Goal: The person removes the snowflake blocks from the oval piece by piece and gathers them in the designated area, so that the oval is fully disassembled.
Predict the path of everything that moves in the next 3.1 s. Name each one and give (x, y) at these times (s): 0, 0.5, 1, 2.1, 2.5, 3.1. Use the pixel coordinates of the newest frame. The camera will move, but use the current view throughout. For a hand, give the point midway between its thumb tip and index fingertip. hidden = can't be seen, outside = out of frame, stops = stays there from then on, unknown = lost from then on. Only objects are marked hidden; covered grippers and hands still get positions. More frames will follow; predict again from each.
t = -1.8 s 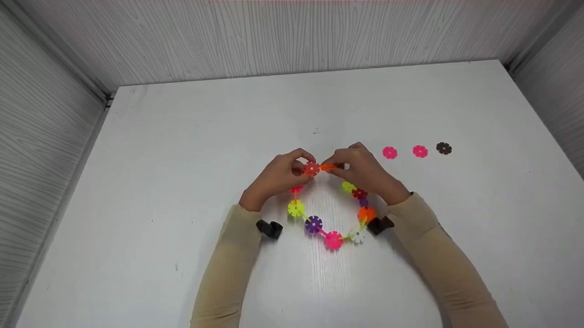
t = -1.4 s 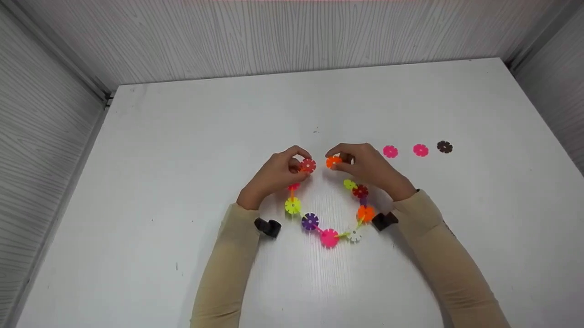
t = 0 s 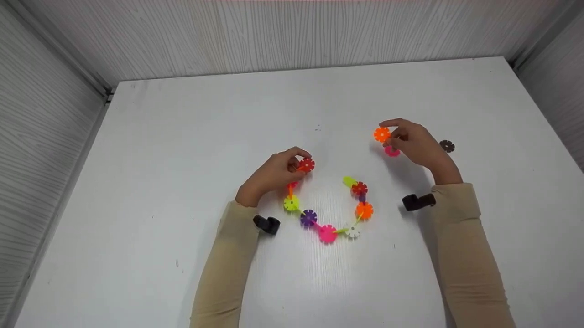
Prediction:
orange snowflake block: (381, 135) (387, 135) (395, 136) (406, 142) (400, 144) (400, 145)
right hand: (380, 129) (386, 130) (393, 133) (405, 139) (405, 140) (401, 129)

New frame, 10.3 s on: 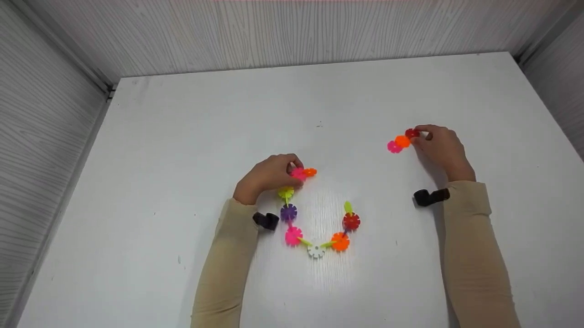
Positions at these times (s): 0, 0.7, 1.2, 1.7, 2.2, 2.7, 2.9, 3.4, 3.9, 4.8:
orange snowflake block: (310, 171) (314, 166) (316, 167) (320, 168) (323, 167) (329, 168) (329, 168) (330, 167) (332, 165) (339, 160)
pink snowflake block: (298, 173) (301, 168) (303, 166) (307, 167) (310, 167) (316, 167) (317, 167) (318, 169) (319, 168) (310, 161)
left hand: (298, 173) (303, 167) (304, 165) (306, 166) (309, 165) (315, 165) (316, 166) (317, 167) (318, 166) (309, 160)
right hand: (410, 131) (402, 124) (372, 128) (341, 144) (328, 155) (324, 167) (324, 167) (325, 167) (325, 166) (332, 158)

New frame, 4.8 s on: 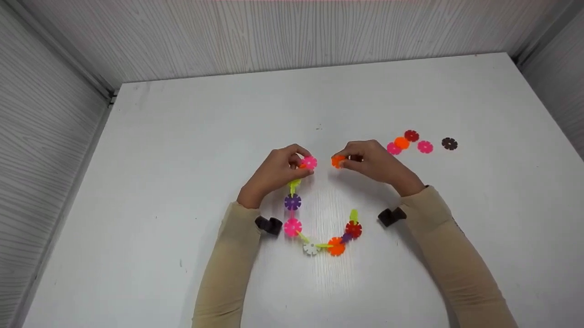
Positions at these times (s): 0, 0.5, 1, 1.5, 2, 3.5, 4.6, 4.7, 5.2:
chain of multicolored snowflake blocks: (293, 228) (293, 227) (289, 227) (289, 228) (287, 226) (288, 223) (282, 216) stops
orange snowflake block: (339, 161) (354, 151) (368, 154) (379, 159) stops
pink snowflake block: (309, 163) (307, 163) (306, 166) (306, 167) (306, 167) (322, 169) (325, 169) (325, 169) (337, 163)
orange snowflake block: (302, 167) (300, 166) (300, 168) (299, 170) (300, 170) (311, 172) (314, 168) (313, 168) (308, 166)
right hand: (332, 159) (349, 145) (367, 148) (378, 152) (378, 147) (323, 168) (321, 168) (321, 168) (334, 161)

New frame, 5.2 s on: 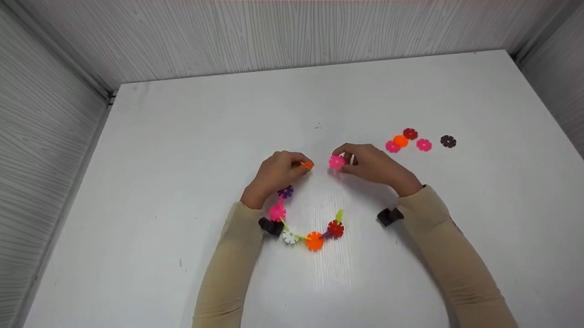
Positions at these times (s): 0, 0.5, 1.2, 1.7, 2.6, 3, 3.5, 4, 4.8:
chain of multicolored snowflake blocks: (277, 212) (277, 212) (281, 211) (280, 211) (281, 208) (283, 207) (285, 206) stops
pink snowflake block: (336, 162) (359, 147) (389, 145) (402, 156) (399, 160) stops
orange snowflake block: (307, 165) (303, 169) (304, 169) (305, 164) (308, 162) (311, 162) (319, 162) (326, 166) (331, 168)
left hand: (307, 163) (305, 168) (295, 171) (295, 167) (298, 163) (301, 163) (307, 163) (314, 164) (318, 167)
right hand: (333, 160) (355, 144) (389, 139) (400, 146) (400, 144) (396, 132) (354, 139) (326, 162) (326, 168)

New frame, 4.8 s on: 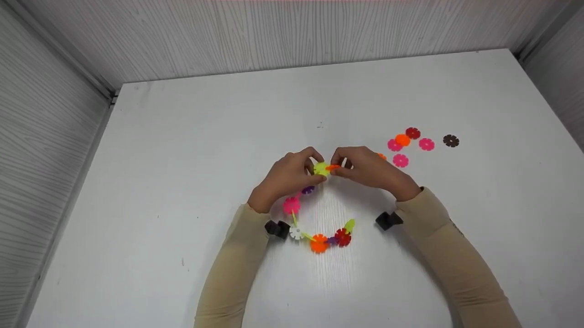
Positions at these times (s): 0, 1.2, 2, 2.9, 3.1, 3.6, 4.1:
chain of multicolored snowflake blocks: (291, 206) (284, 199) stops
orange snowflake block: (333, 168) (343, 154) (407, 119) (420, 147) (421, 151) (415, 151) (413, 152)
left hand: (320, 167) (311, 160) (305, 157) stops
right hand: (328, 168) (338, 152) (404, 113) (418, 140) (418, 143) (414, 143) (408, 134)

